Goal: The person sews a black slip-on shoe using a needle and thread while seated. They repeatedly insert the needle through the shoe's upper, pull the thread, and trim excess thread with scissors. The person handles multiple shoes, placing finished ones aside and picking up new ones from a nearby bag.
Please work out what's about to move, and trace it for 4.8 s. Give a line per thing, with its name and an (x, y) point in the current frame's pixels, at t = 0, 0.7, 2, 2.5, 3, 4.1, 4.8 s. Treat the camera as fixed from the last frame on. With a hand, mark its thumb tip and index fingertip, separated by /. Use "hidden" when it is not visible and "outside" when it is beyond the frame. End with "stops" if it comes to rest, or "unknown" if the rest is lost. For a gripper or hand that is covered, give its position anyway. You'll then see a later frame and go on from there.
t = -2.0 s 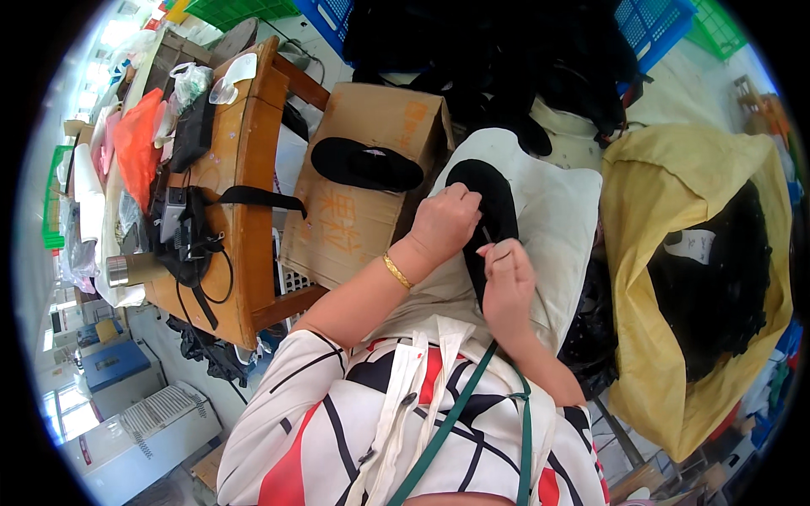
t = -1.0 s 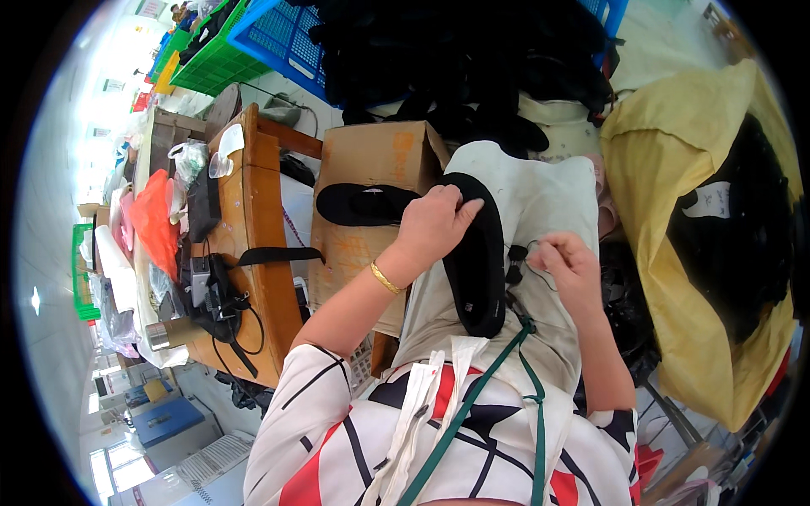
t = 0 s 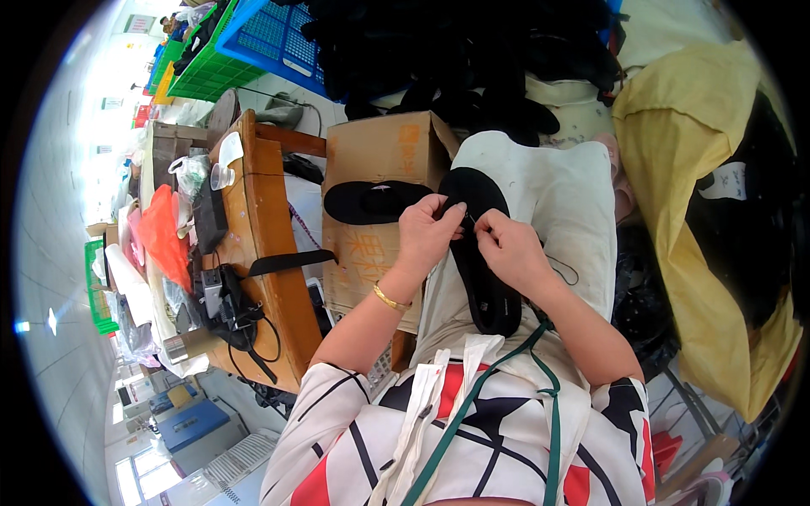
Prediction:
needle with black thread: (471, 219) (471, 214) (473, 217) (470, 211) (471, 189) (513, 182) (503, 199)
left hand: (463, 203)/(459, 210) (464, 204)/(457, 216) (465, 205)/(461, 212) (463, 204)/(461, 212) (466, 206)/(464, 218) (466, 227)/(469, 204) (474, 221)/(478, 201)
right hand: (485, 235)/(485, 232) (482, 229)/(487, 228) (487, 230)/(489, 223) (481, 214)/(488, 210) (475, 172)/(475, 176) (521, 183)/(526, 187) (520, 194)/(508, 208)

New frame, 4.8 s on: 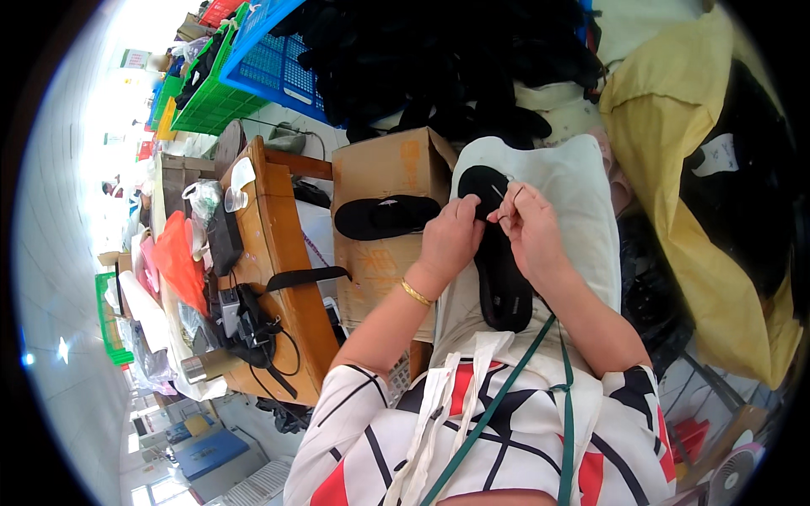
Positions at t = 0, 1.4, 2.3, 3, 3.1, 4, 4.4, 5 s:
black slip-on shoe: (495, 249) (519, 300) (511, 304) (519, 301) (519, 301) (516, 296) stops
needle with black thread: (499, 194) (652, 304) (540, 271) (700, 277) (700, 279) (564, 291) (549, 271) (575, 259)
left hand: (477, 222)/(478, 202) (540, 281)/(533, 284) (526, 275)/(520, 281) (536, 277)/(527, 267) (534, 277)/(525, 270) (546, 286)/(531, 298) (534, 284)/(529, 289) (533, 283)/(531, 281)
right hand: (514, 187)/(505, 201) (655, 311)/(657, 305) (548, 263)/(546, 262) (713, 277)/(708, 282) (714, 278)/(709, 283) (560, 303)/(566, 297) (557, 279)/(557, 274) (595, 251)/(587, 255)

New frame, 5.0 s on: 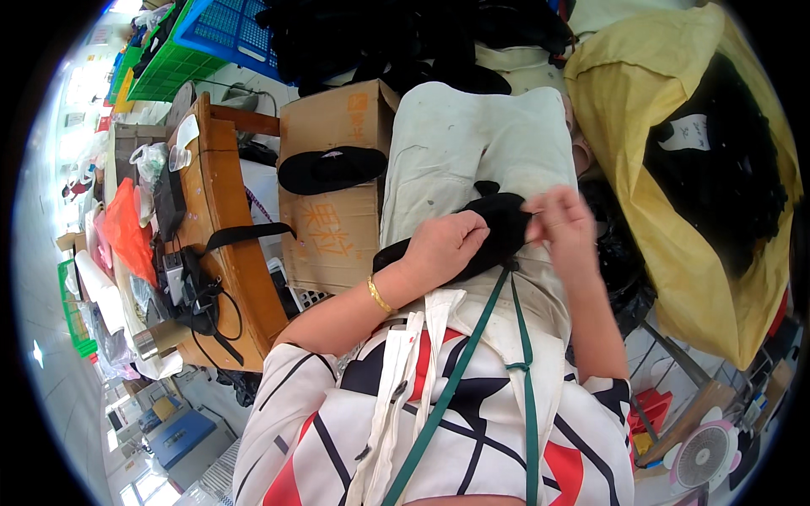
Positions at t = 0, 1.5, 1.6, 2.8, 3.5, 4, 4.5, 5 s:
needle with black thread: (528, 211) (547, 191) (547, 191) (547, 191) (547, 191) (547, 191) (547, 191) (545, 221)
small scissors on green strap: (509, 263) (509, 263) (509, 263) (514, 235) (504, 230) (502, 232) (502, 274) (502, 274)
left hand: (482, 233)/(479, 231) (487, 208)/(481, 210) (487, 208)/(481, 210) (488, 210)/(482, 214) (489, 211)/(484, 216) (489, 211)/(483, 215) (483, 264)/(485, 251) (479, 233)/(483, 244)
right hand: (550, 203)/(541, 207) (541, 222)/(544, 219) (532, 224)/(536, 222) (513, 242)/(519, 228) (507, 233)/(513, 223) (503, 232)/(508, 226) (530, 244)/(532, 234) (554, 238)/(553, 231)

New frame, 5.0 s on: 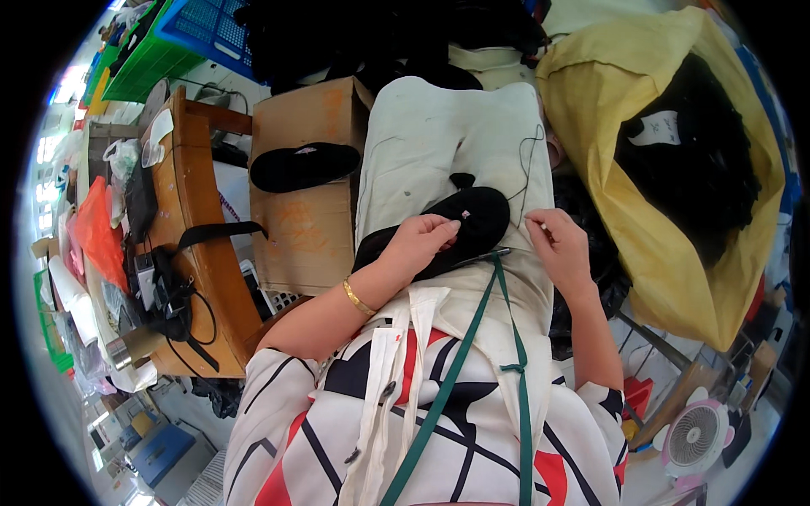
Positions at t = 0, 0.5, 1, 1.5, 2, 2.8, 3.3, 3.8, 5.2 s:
black slip-on shoe: (440, 233) (441, 229) (423, 207) (770, 124) hidden hidden hidden hidden hidden
needle with black thread: (523, 209) (523, 209) (525, 197) (698, 206) (521, 190) (571, 174) (543, 210) (515, 244) (503, 248)
small black bow: (462, 181) (462, 181) (462, 187) (462, 193) (479, 190) (461, 189) (454, 183) (452, 186) (459, 195)
left hand: (455, 224)/(459, 235) (473, 218)/(464, 225) (460, 229)/(451, 221) (454, 201)/(447, 199) (466, 207)/(463, 210) (455, 199)/(458, 201) (451, 194)/(455, 195) (450, 195)/(452, 198) (459, 208)/(458, 203)
right hand: (531, 226)/(530, 219) (525, 240)/(524, 236) (515, 218)/(509, 214) (713, 204)/(705, 193) (521, 198)/(518, 187) (563, 171)/(563, 152) (525, 184)/(522, 168) (523, 184)/(522, 171) (617, 218)/(616, 199)

